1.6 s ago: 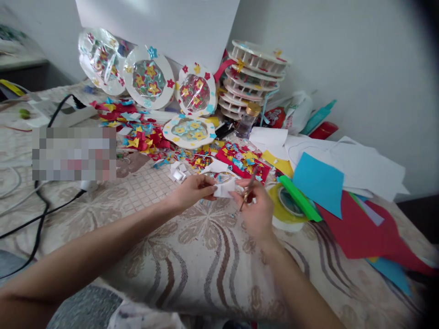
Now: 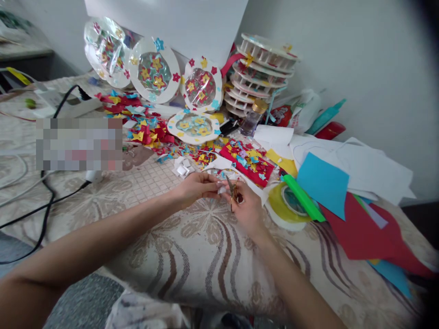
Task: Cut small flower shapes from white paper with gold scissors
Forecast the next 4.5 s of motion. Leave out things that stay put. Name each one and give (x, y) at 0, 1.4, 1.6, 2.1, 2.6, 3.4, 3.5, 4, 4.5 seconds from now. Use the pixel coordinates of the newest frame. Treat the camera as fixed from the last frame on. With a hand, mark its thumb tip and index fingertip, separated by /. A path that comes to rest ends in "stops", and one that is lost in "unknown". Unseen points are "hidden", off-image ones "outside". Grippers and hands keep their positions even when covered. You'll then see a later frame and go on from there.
gold scissors: (232, 191) (261, 182) (246, 186) (254, 183) (253, 188) (239, 189) (234, 191) (228, 197) (227, 196)
small white paper piece: (223, 188) (226, 176) (223, 165) (231, 176) (236, 185) (223, 163) (221, 159) (224, 166) (225, 166)
left hand: (225, 187)/(221, 185) (220, 179)/(215, 176) (218, 171)/(212, 168) (225, 180)/(220, 177) (232, 192)/(226, 189) (218, 169)/(211, 166) (216, 164)/(208, 162) (220, 172)/(214, 169) (220, 173)/(215, 169)
right hand: (229, 196)/(225, 186) (245, 183)/(245, 186) (241, 188)/(235, 193) (247, 184)/(238, 187) (232, 188)/(233, 177) (235, 191)/(225, 194) (229, 194)/(222, 202) (221, 197)/(220, 208) (222, 197)/(221, 210)

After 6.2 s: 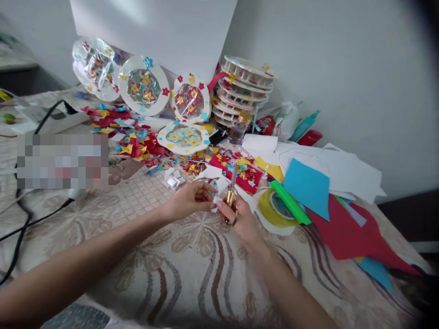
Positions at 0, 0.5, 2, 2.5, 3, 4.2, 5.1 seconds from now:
gold scissors: (231, 195) (236, 192) (229, 219) (238, 197) (228, 177) (238, 191) (236, 191)
small white paper piece: (216, 203) (216, 194) (214, 197) (179, 175) hidden hidden hidden
white paper offcut: (223, 185) (223, 185) (223, 185) (223, 185) (221, 182) (216, 195) (217, 197)
left hand: (218, 208)/(217, 194) (220, 202)/(214, 202) (215, 202)/(209, 201) (180, 180)/(167, 181) (175, 178)/(163, 182) (214, 191)/(208, 194) (218, 198)/(216, 197)
right hand: (218, 202)/(219, 205) (231, 196)/(225, 201) (224, 225)/(230, 236) (230, 201)/(234, 210) (223, 186)/(228, 181) (224, 198)/(226, 198) (222, 199)/(223, 196)

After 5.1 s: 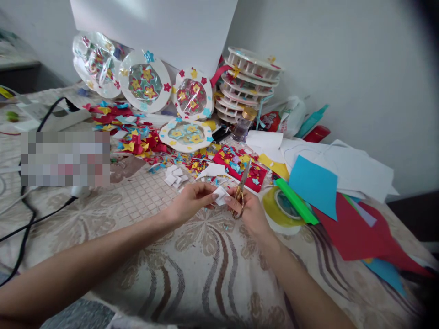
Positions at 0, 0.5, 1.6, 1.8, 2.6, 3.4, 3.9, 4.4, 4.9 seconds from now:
gold scissors: (240, 190) (246, 189) (252, 188) (249, 189) (250, 188) (238, 192) (243, 191) (243, 193) (239, 197)
left hand: (222, 197)/(220, 196) (220, 200)/(219, 196) (216, 189)/(211, 189) (218, 191)/(214, 190) (218, 191)/(216, 191) (218, 202)/(225, 190) (217, 201)/(219, 193) (215, 196)/(213, 184) (216, 197)/(209, 187)
right hand: (225, 198)/(227, 195) (231, 193)/(233, 193) (235, 189)/(237, 189) (232, 191)/(235, 191) (240, 186)/(234, 190) (223, 198)/(226, 195) (229, 193)/(230, 194) (228, 195)/(232, 193) (224, 199)/(229, 195)

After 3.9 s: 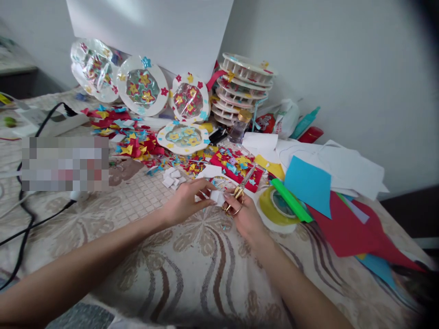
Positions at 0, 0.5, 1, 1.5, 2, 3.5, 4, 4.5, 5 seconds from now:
left hand: (213, 202)/(216, 193) (212, 197)/(210, 185) (213, 197)/(206, 188) (213, 201)/(207, 192) (213, 190)/(207, 191) (209, 188)/(208, 185) (212, 197)/(211, 189) (213, 202)/(212, 198) (218, 204)/(211, 202)
right hand: (225, 194)/(226, 195) (224, 195)/(229, 194) (221, 199)/(225, 196) (217, 197)/(223, 197) (220, 195)/(223, 195) (222, 195)/(225, 197) (224, 195)/(226, 196) (222, 198)/(224, 200) (216, 200)/(221, 198)

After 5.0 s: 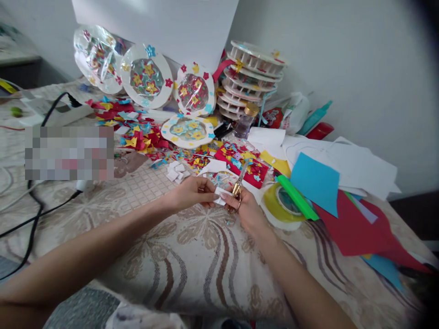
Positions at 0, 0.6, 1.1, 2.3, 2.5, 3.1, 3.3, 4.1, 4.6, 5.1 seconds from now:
gold scissors: (237, 187) (238, 188) (237, 188) (237, 187) (238, 186) (238, 186) (237, 187) (220, 200) stops
white paper offcut: (221, 196) (220, 197) (221, 197) (221, 196) (221, 191) (223, 188) (219, 176) (216, 170) stops
left hand: (222, 199)/(216, 196) (221, 191)/(215, 196) (222, 194)/(215, 196) (221, 196)/(216, 197) (222, 193)/(216, 192) (221, 190)/(216, 190) (216, 178)/(210, 177) (214, 174)/(208, 175) stops
right hand: (221, 195)/(226, 193) (222, 196)/(228, 194) (222, 195)/(227, 194) (220, 195)/(227, 193) (226, 189)/(227, 191) (224, 192)/(226, 194) (232, 191)/(224, 195) (215, 201)/(215, 214) (216, 201)/(212, 212) (216, 201)/(216, 214)

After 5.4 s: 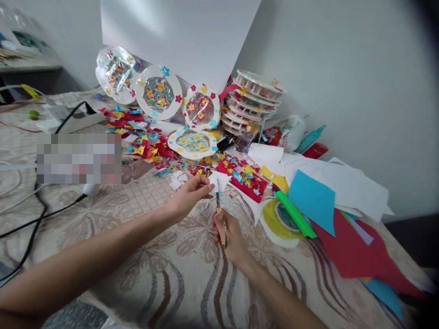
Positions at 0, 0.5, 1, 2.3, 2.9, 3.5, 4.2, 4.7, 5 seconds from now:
gold scissors: (219, 210) (218, 211) (219, 210) (239, 211) (239, 203) stops
white paper offcut: (217, 183) (217, 184) (218, 185) (218, 196) (223, 213) (222, 212) stops
left hand: (217, 186)/(210, 186) (218, 186)/(210, 186) (218, 188)/(210, 189) (221, 197)/(214, 197) (227, 217)/(223, 216) (226, 215)/(222, 215) (225, 211)/(222, 211) stops
right hand: (215, 212)/(215, 227) (211, 213)/(214, 228) (217, 210)/(216, 225) (233, 214)/(241, 226) (226, 209)/(226, 213) (225, 207)/(225, 210) stops

